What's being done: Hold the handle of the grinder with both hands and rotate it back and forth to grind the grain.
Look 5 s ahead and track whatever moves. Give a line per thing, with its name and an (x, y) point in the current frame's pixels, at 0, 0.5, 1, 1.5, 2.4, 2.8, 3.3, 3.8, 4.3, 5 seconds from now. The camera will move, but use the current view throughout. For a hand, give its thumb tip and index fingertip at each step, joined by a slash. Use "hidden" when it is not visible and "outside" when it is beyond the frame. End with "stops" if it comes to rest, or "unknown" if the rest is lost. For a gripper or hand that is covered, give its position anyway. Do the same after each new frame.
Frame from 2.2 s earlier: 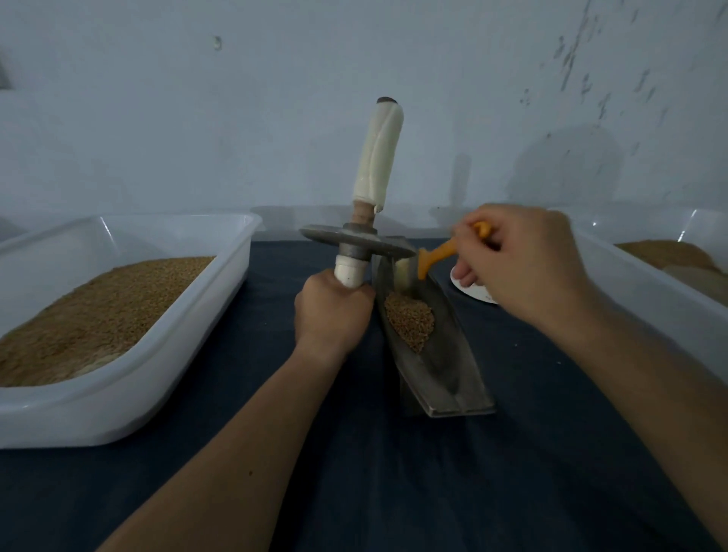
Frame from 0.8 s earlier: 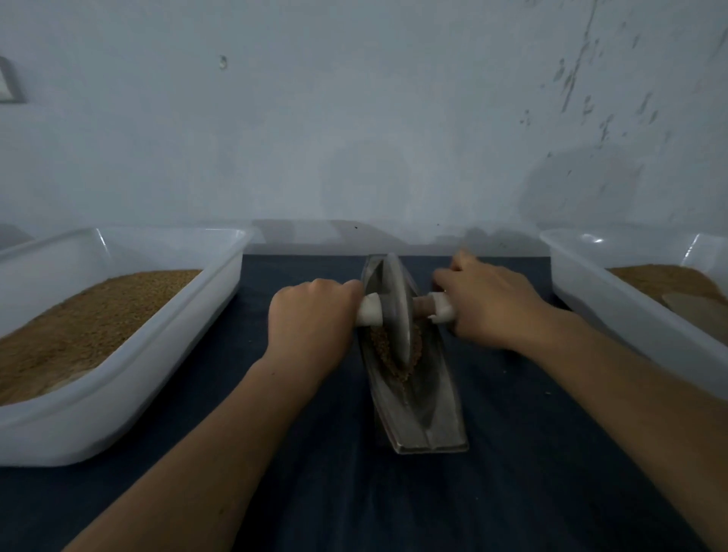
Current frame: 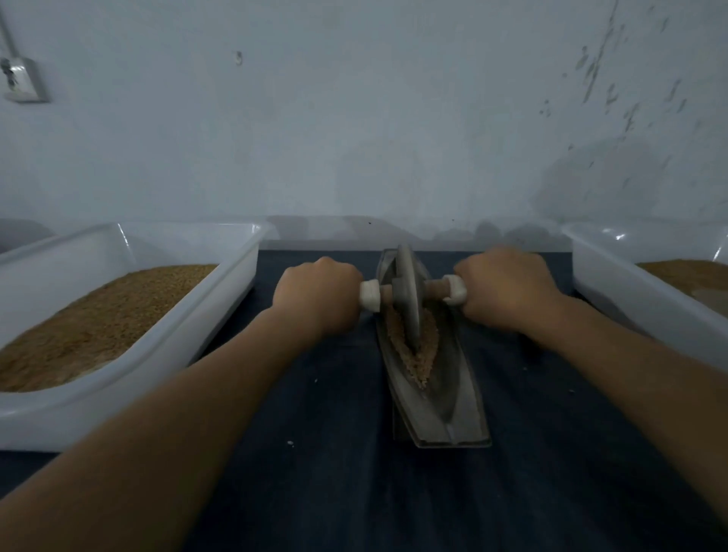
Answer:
metal grinding wheel with white-wrapped handles: (408, 294) (419, 310) (419, 325) (423, 318) (413, 286) (416, 301) (421, 320) (423, 330) (429, 324) (428, 323)
left hand: (351, 304)/(349, 297) (352, 310)/(347, 302) (344, 338)/(338, 330) (349, 321)/(346, 314) (359, 287)/(352, 284) (356, 301)/(347, 298) (345, 322)/(340, 317) (343, 340)/(338, 329) (348, 326)/(346, 317) (345, 325)/(343, 318)
right hand: (458, 297)/(474, 296) (464, 319)/(481, 313) (472, 332)/(493, 325) (471, 326)/(495, 321) (452, 292)/(462, 291) (461, 310)/(485, 310) (477, 320)/(496, 315) (488, 333)/(509, 319) (484, 330)/(508, 325) (486, 335)/(509, 329)

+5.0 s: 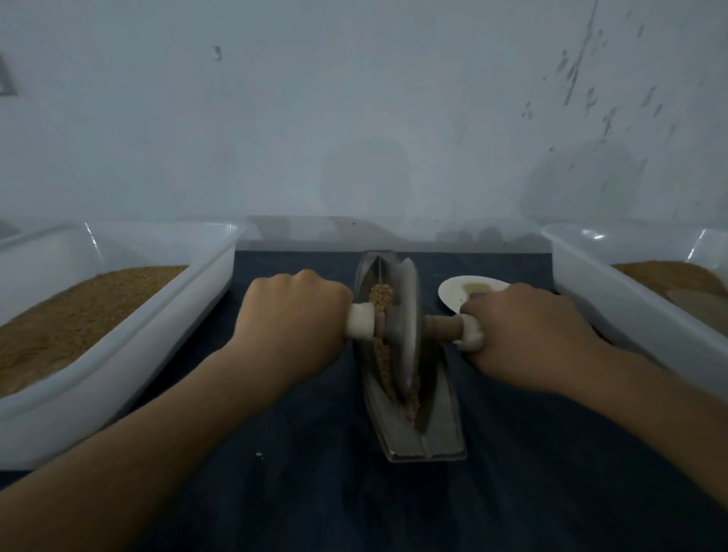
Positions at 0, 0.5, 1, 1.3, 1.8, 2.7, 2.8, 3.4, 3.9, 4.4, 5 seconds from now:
metal grinding wheel with white-wrapped handles: (406, 326) (411, 334) (404, 327) (386, 288) (388, 294) (391, 315) (403, 333) (407, 333) (401, 329) (400, 317) (400, 320)
left hand: (321, 329)/(318, 321) (322, 337)/(319, 320) (326, 339)/(322, 325) (333, 288)/(329, 291) (334, 296)/(332, 297) (326, 332)/(327, 318) (318, 344)/(323, 324) (319, 345)/(326, 323) (325, 343)/(327, 325) (337, 314)/(336, 305) (335, 327)/(330, 314)
right hand: (465, 338)/(487, 331) (472, 337)/(492, 332) (466, 335)/(488, 334) (439, 296)/(448, 293) (442, 304)/(456, 302) (458, 325)/(471, 320) (475, 341)/(486, 334) (470, 345)/(487, 338) (465, 340)/(480, 333) (459, 327)/(474, 326) (460, 330)/(480, 327)

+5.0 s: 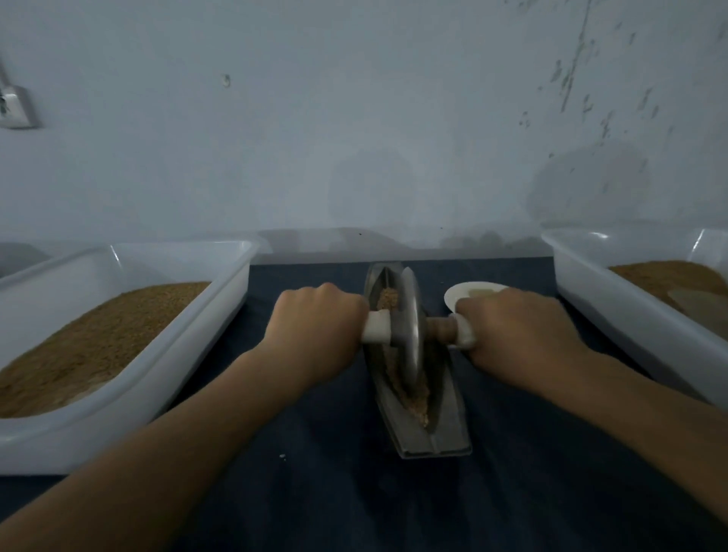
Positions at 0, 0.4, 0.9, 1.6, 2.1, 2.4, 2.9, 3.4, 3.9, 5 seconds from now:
metal grinding wheel with white-wrapped handles: (408, 328) (396, 297) (398, 297) (396, 305) (400, 296) (407, 344) (407, 334) (396, 317) (398, 299) (394, 295)
left hand: (348, 337)/(343, 325) (348, 299)/(347, 296) (345, 295)/(345, 295) (343, 308)/(343, 309) (348, 291)/(348, 290) (332, 366)/(333, 347) (339, 345)/(337, 333) (344, 325)/(340, 323) (341, 305)/(341, 304) (346, 297)/(346, 295)
right hand: (466, 336)/(485, 332) (443, 297)/(445, 295) (445, 304)/(450, 301) (447, 307)/(450, 306) (446, 305)/(451, 305) (477, 350)/(492, 338) (471, 339)/(489, 334) (455, 317)/(467, 313) (452, 308)/(455, 305) (440, 291)/(444, 290)

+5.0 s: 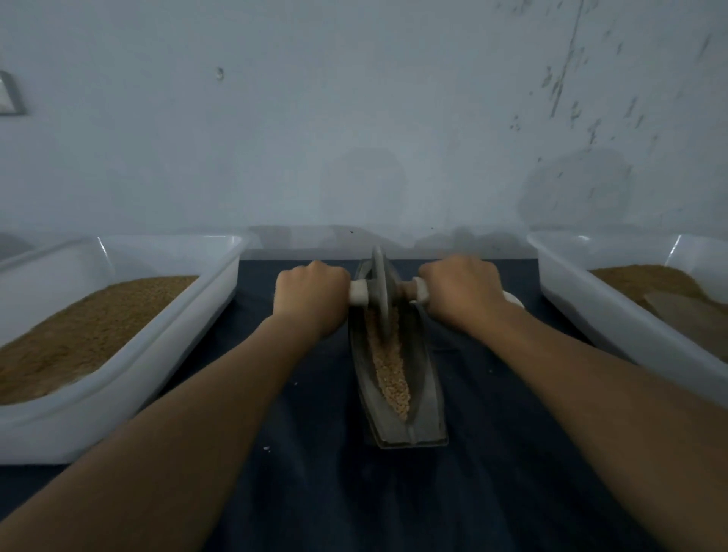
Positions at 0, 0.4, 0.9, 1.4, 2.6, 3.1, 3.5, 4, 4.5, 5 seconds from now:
metal grinding wheel with white-wrapped handles: (381, 293) (382, 306) (394, 334) (398, 339) (395, 337) (395, 334) (380, 299) stops
left hand: (335, 294)/(334, 291) (334, 312)/(330, 311) (326, 339)/(323, 328) (317, 347)/(311, 332) (317, 349)/(313, 336) (315, 342)/(317, 330) (328, 304)/(324, 305) (335, 298)/(330, 298) stops
right hand: (427, 289)/(431, 289) (432, 310)/(440, 305) (444, 330)/(458, 323) (460, 338)/(479, 331) (455, 344)/(469, 335) (457, 344)/(468, 338) (430, 302)/(432, 299) (427, 299)/(433, 298) (427, 300)/(431, 298) (435, 307)/(438, 304)

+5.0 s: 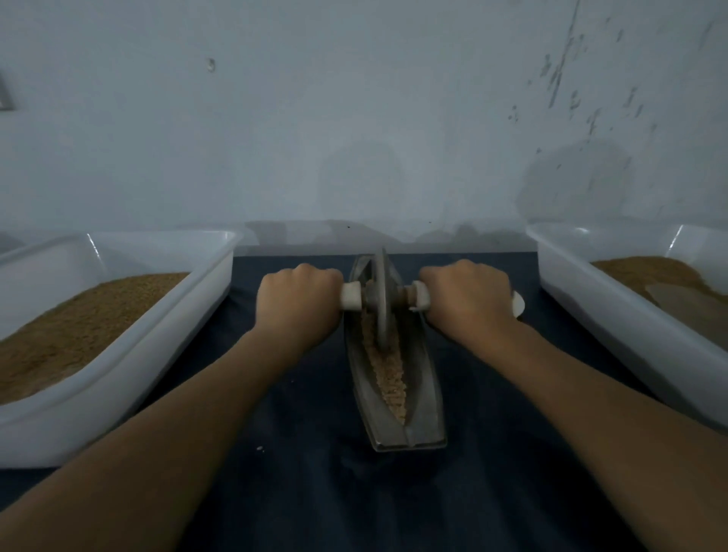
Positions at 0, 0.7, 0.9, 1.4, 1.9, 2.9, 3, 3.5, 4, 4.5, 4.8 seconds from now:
metal grinding wheel with white-wrapped handles: (381, 297) (385, 287) (391, 326) (381, 315) (386, 304) (374, 289) (380, 298) (384, 284) (379, 288) (386, 310) (385, 321)
left hand: (327, 298)/(324, 300) (332, 283)/(331, 284) (320, 336)/(320, 322) (325, 321)/(321, 321) (330, 309)/(328, 307) (328, 295)/(328, 296) (326, 299)/(327, 299) (330, 281)/(332, 281) (328, 292)/(327, 293) (326, 308)/(324, 304) (323, 330)/(321, 324)
right hand: (433, 302)/(435, 300) (428, 296)/(433, 297) (452, 335)/(467, 332) (438, 319)/(446, 315) (439, 316)/(447, 314) (421, 293)/(424, 287) (427, 297)/(429, 294) (429, 291)/(433, 289) (430, 290)/(432, 287) (438, 311)/(445, 308) (446, 318)/(454, 319)

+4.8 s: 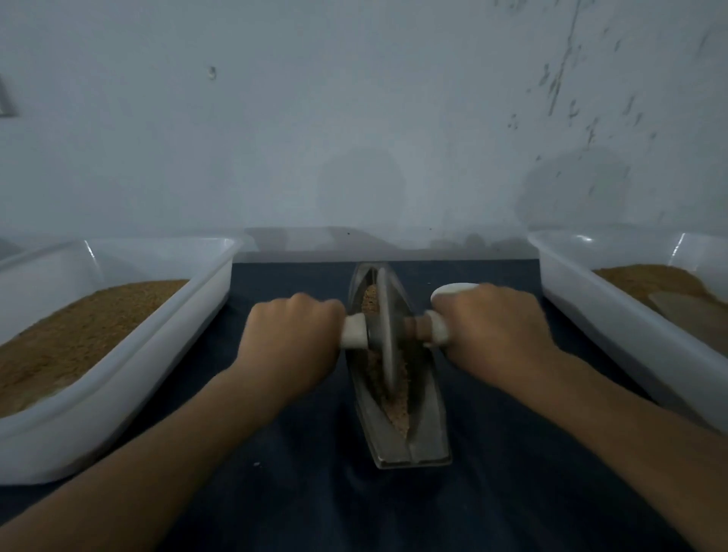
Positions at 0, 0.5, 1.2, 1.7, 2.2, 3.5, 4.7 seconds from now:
metal grinding wheel with white-wrapped handles: (387, 329) (392, 305) (393, 341) (392, 330) (383, 306) (399, 350) (391, 347)
left hand: (323, 338)/(321, 331) (331, 306)/(330, 301) (317, 357)/(317, 345) (322, 341)/(319, 332) (325, 309)/(320, 309) (315, 352)/(310, 342) (316, 359)/(308, 348)
right hand: (449, 325)/(458, 327) (439, 317)/(451, 317) (456, 346)/(475, 342) (454, 341)/(474, 335) (440, 307)/(446, 304) (467, 348)/(479, 341) (465, 343)/(477, 337)

